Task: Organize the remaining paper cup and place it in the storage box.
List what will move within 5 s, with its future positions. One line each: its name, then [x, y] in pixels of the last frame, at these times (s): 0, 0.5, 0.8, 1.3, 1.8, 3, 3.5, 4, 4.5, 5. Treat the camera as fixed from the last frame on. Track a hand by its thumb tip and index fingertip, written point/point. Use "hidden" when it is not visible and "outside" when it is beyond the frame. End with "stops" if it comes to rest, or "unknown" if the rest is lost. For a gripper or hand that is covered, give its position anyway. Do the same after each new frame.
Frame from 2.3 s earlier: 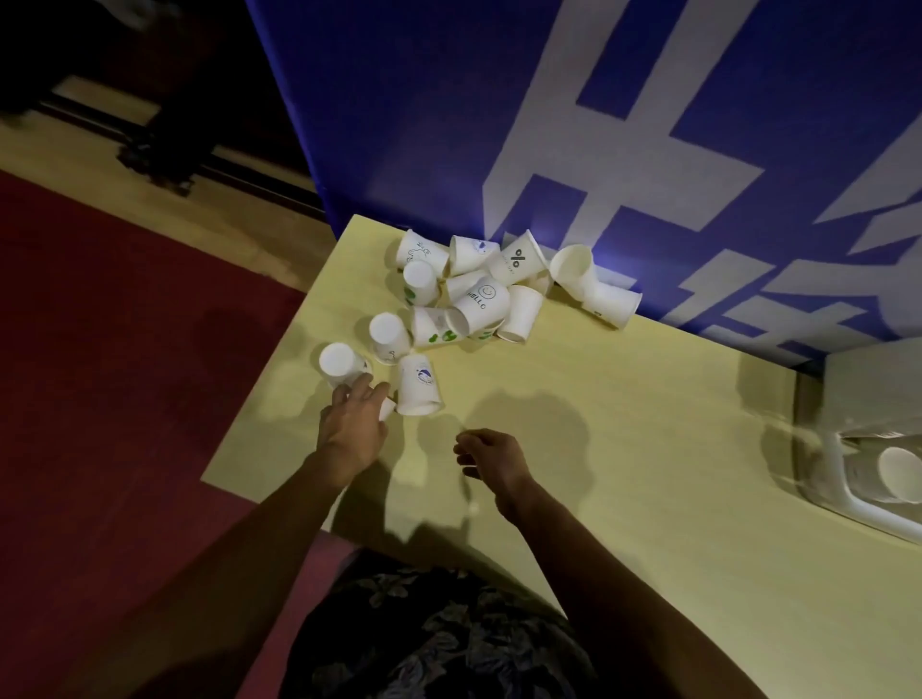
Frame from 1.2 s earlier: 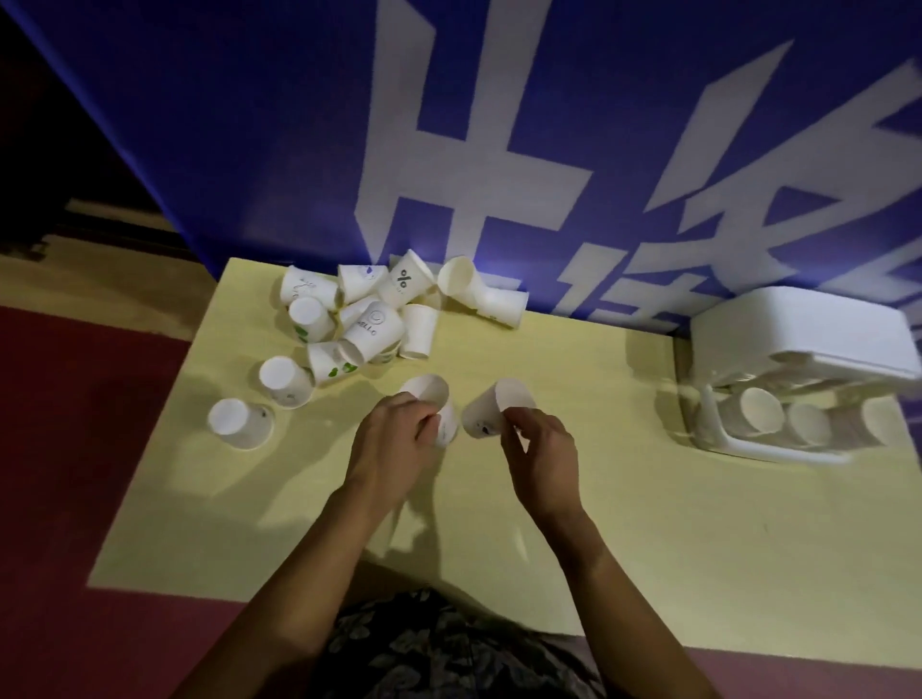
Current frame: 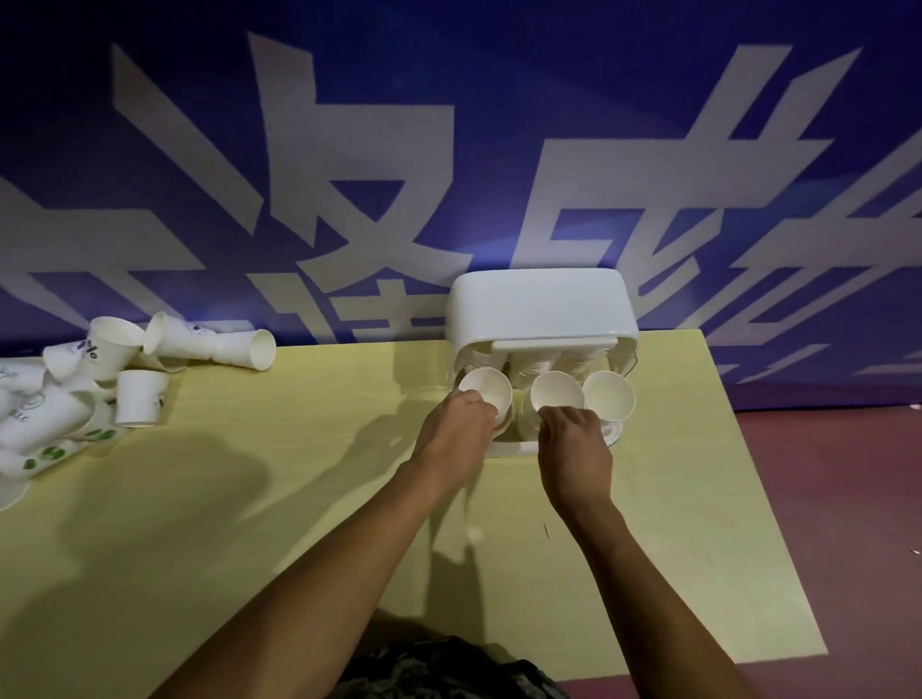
paper cup with hello smiley print: [43, 418] [43, 418] [43, 418] [43, 418] [54, 404] [118, 425] [343, 423] [482, 392] [489, 404] [491, 405]
white paper cup with small print: [141, 398] [141, 398] [141, 398] [141, 398] [141, 398] [210, 414] [442, 420] [562, 400] [546, 407] [543, 407]
left hand: [483, 414]/[487, 421] [479, 422]/[487, 413] [323, 449]/[326, 432] [53, 454]/[39, 427] [34, 421]/[33, 375] [79, 443]/[88, 439] [328, 449]/[336, 440] [482, 414]/[482, 425] [491, 420]/[494, 426] [275, 439]/[276, 421]
right hand: [555, 429]/[546, 433] [526, 427]/[520, 426] [391, 441]/[390, 433] [211, 449]/[215, 451] [121, 408]/[132, 390] [194, 430]/[191, 424] [436, 450]/[432, 438] [561, 429]/[551, 424] [547, 433]/[533, 428] [368, 424]/[368, 422]

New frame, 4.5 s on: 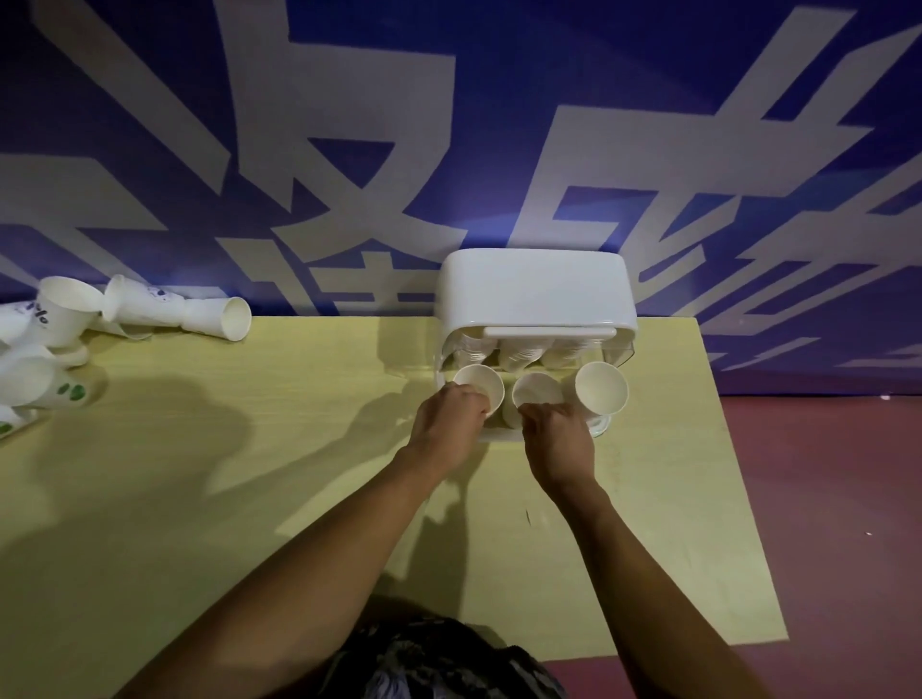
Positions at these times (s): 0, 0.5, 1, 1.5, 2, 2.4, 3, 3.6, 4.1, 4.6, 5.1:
paper cup with green leaf print: [43, 383] [43, 383] [43, 383] [43, 383] [77, 396] [143, 399] [421, 388] [487, 378] [480, 396] stops
plain white paper cup: [217, 317] [217, 317] [217, 317] [217, 312] [218, 350] [279, 379] [526, 403] [536, 393] stops
left hand: [479, 408]/[481, 415] [247, 423]/[248, 402] [36, 399]/[29, 380] [35, 398]/[44, 394] [54, 413]/[65, 410] [119, 428]/[129, 422] [416, 420]/[428, 418] [486, 397]/[489, 404] [481, 414]/[485, 420] [238, 400]/[242, 386] [53, 350]/[55, 319]
right hand: [535, 424]/[521, 418] [348, 409]/[348, 407] [211, 365]/[215, 368] [209, 316]/[211, 324] [199, 357]/[203, 356] [256, 413]/[256, 403] [517, 445]/[507, 448] [542, 420]/[532, 434] [535, 416]/[527, 423] [324, 399]/[325, 393] [158, 360]/[157, 342]

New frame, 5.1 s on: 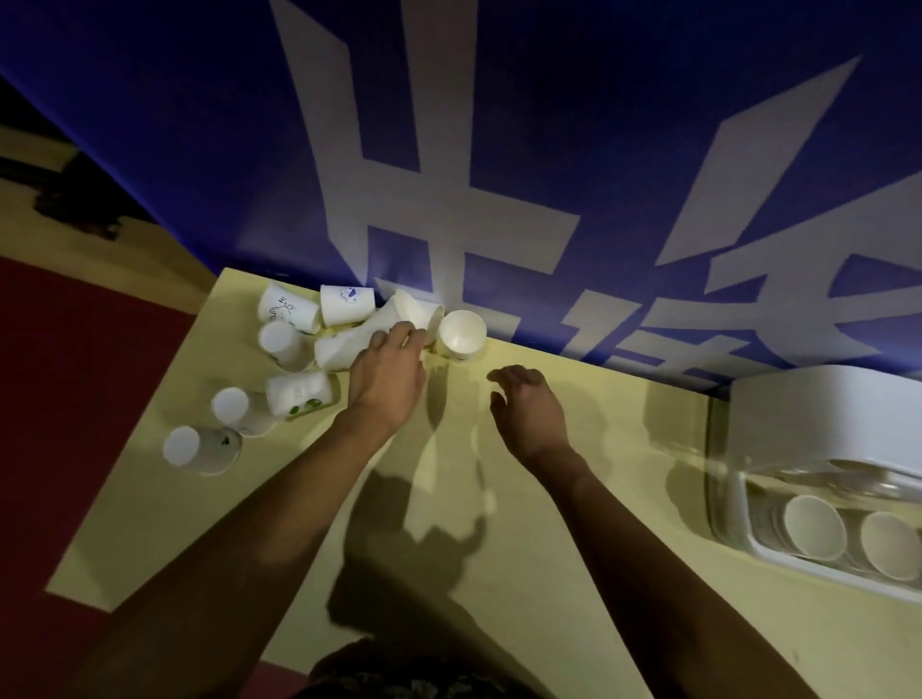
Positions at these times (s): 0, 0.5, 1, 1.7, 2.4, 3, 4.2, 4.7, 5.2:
paper cup with percent sign: [402, 319] [392, 327] [452, 392] [740, 496] [810, 521] stops
white paper cup with dark mark: [461, 334] [473, 341] [528, 404] [850, 526] [892, 544] stops
paper cup with dark cartoon figure: [200, 448] [200, 448] [200, 448] [200, 448] [200, 448] [200, 448] [207, 451] [270, 462] [410, 473]
paper cup with green leaf print: [300, 393] [300, 393] [300, 393] [300, 393] [300, 393] [300, 393] [286, 398] [321, 425] [462, 485]
left hand: [417, 364]/[419, 333] [389, 337]/[400, 326] [443, 404]/[444, 400] [770, 544]/[780, 548] [842, 560]/[838, 565] [701, 543]/[693, 527] [198, 460]/[196, 445] [246, 460]/[220, 464] [403, 490]/[390, 428]
right hand: [496, 395]/[491, 374] [471, 366]/[465, 355] [530, 425]/[531, 410] [868, 575]/[855, 575] [917, 603]/[888, 587] [770, 558]/[765, 565] [292, 421]/[278, 378] [300, 439]/[353, 389] [451, 480]/[490, 451]

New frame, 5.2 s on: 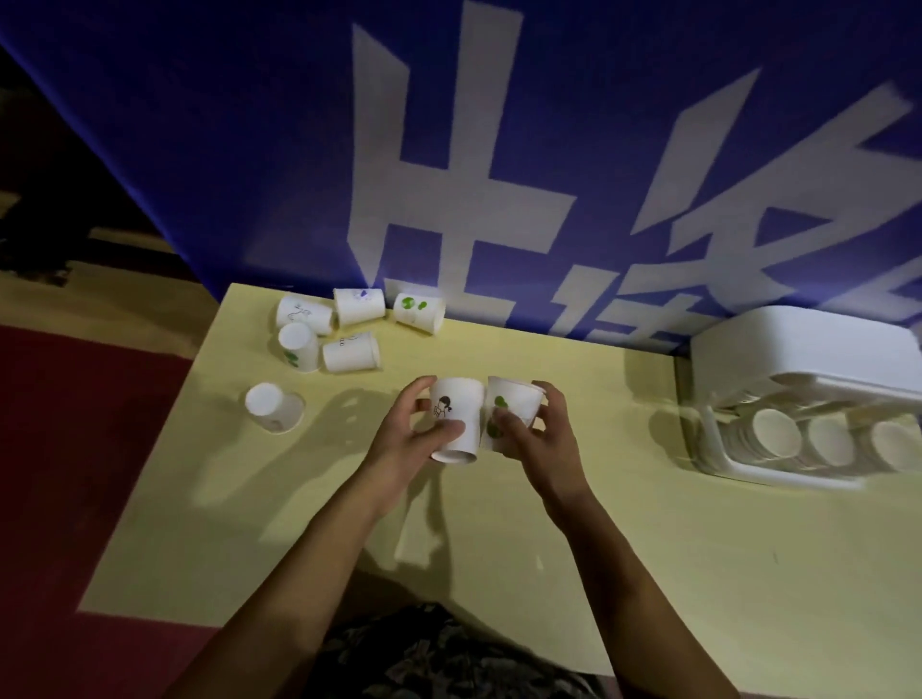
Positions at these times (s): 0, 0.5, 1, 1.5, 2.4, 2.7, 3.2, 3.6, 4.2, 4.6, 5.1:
paper cup with dark cartoon figure: [457, 419] [724, 459] [874, 420] [795, 432] [777, 433] [777, 433] [777, 433] [777, 433] [777, 433] [777, 433] hidden
paper cup with green leaf print: [511, 411] [735, 452] [901, 435] [827, 439] [834, 441] [834, 441] [834, 441] [834, 441] [834, 441] [834, 441] hidden
white paper cup with faint drawing: [272, 406] [272, 406] [272, 406] [272, 406] [272, 406] [280, 405] [284, 401] [325, 392] [511, 436] [674, 415] [828, 420]
paper cup with hello smiley print: [350, 353] [350, 353] [350, 353] [350, 353] [350, 353] [350, 353] [351, 349] [366, 353] [548, 375] [772, 422] [899, 438]
left hand: [463, 421]/[439, 380] [691, 439]/[692, 446] [866, 439]/[850, 448] [800, 452]/[794, 454] [396, 425]/[387, 404] [285, 414]/[269, 384] [273, 389]/[264, 383] [301, 394]/[288, 385] [506, 405]/[506, 409] [703, 424]/[698, 425] [866, 446]/[848, 452]
right hand: [499, 411]/[525, 388] [769, 449]/[759, 464] [907, 463]/[909, 478] [836, 469]/[825, 468] [501, 437]/[495, 419] [407, 408]/[407, 399] [366, 358]/[373, 356] [371, 359]/[368, 365] [556, 398]/[551, 403] [792, 450]/[785, 438] [915, 469]/[900, 471]

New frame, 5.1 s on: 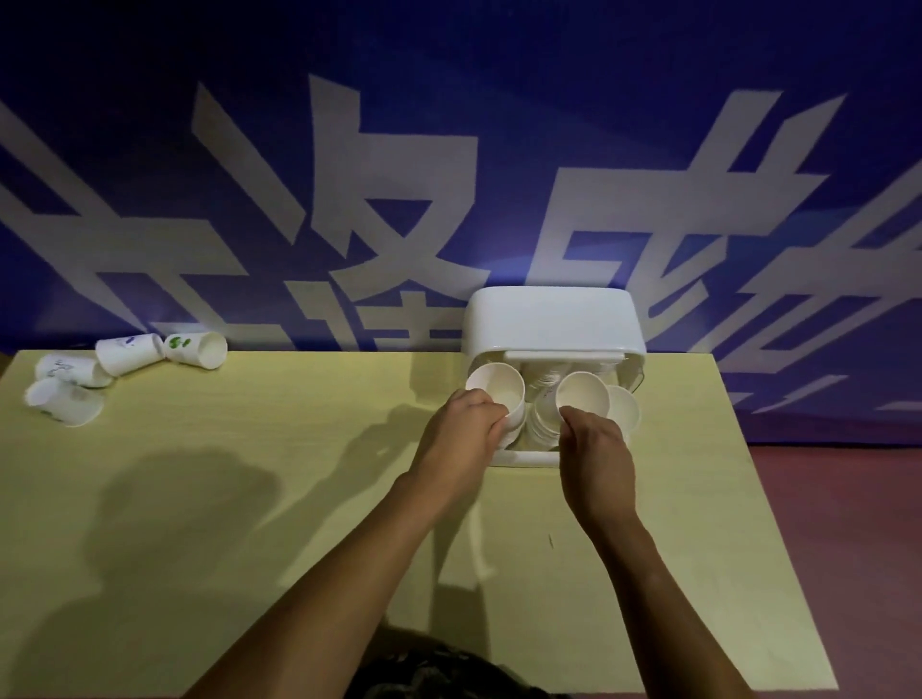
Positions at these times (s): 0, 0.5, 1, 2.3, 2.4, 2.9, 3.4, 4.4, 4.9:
white paper cup with faint drawing: [497, 392] [501, 413] [501, 411] [501, 411] [501, 411] [501, 411] [501, 411] hidden hidden
paper cup with hello smiley print: [576, 399] [556, 412] [557, 413] [557, 413] [557, 413] [557, 413] [557, 413] hidden hidden
paper cup with green leaf print: [63, 401] [63, 401] [63, 401] [61, 396] [58, 400] [93, 399] [198, 433] [505, 400] [506, 407]
paper cup with green leaf print: [196, 349] [196, 349] [196, 349] [181, 341] [182, 342] [120, 365] [238, 390] [572, 401] [560, 403]
left hand: [500, 413]/[502, 422] [502, 430]/[510, 431] [350, 436]/[341, 412] [51, 398]/[50, 373] [51, 403]/[47, 380] [79, 404]/[79, 378] [196, 416]/[205, 419] [503, 421]/[502, 440] [500, 418]/[503, 404]
right hand: [576, 428]/[565, 433] [562, 443]/[550, 447] [429, 438]/[429, 420] [182, 352]/[201, 344] [181, 349]/[198, 345] [134, 376]/[135, 387] [259, 409]/[256, 417] [580, 438]/[570, 444] [542, 433]/[537, 426]

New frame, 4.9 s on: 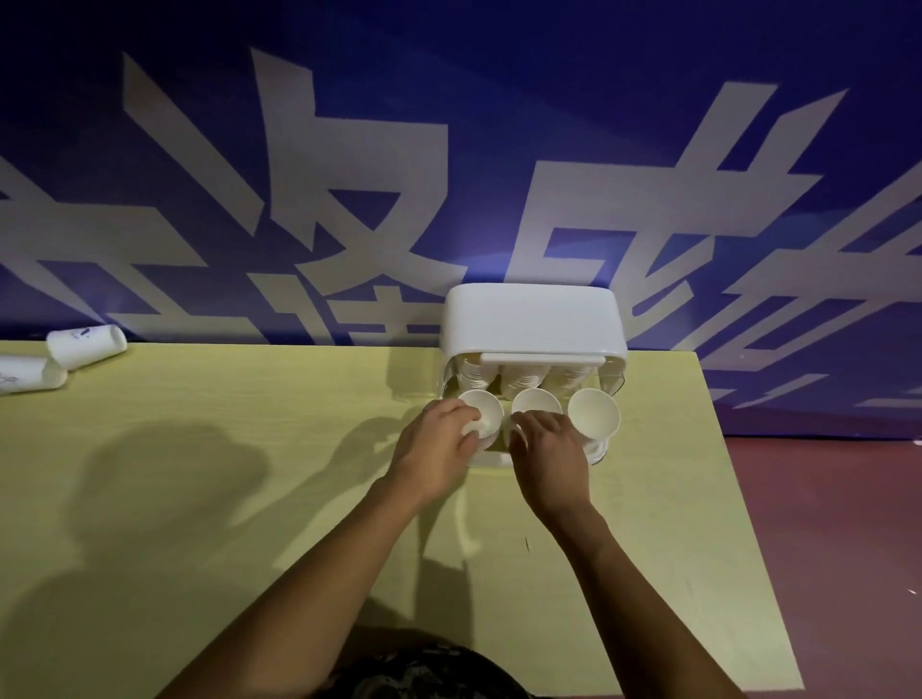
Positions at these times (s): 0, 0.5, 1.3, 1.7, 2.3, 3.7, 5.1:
paper cup with green leaf print: [480, 415] [440, 420] hidden hidden hidden hidden hidden
paper cup with green leaf print: [536, 412] [490, 418] hidden hidden hidden hidden hidden
paper cup with line-drawn cartoon: [29, 375] [29, 375] [31, 372] [60, 376] [69, 407] [462, 392] [478, 412]
paper cup with blue logo: [86, 346] [86, 346] [86, 346] [78, 344] [119, 439] [550, 413] [535, 415]
left hand: [474, 426]/[478, 409] [158, 457]/[158, 440] outside outside outside [447, 428]/[454, 433] [501, 433]/[502, 448]
right hand: [518, 440]/[513, 432] [269, 459]/[267, 442] [46, 364]/[48, 340] [70, 354]/[64, 320] [104, 401]/[117, 404] [542, 444]/[533, 448] [574, 465]/[555, 460]

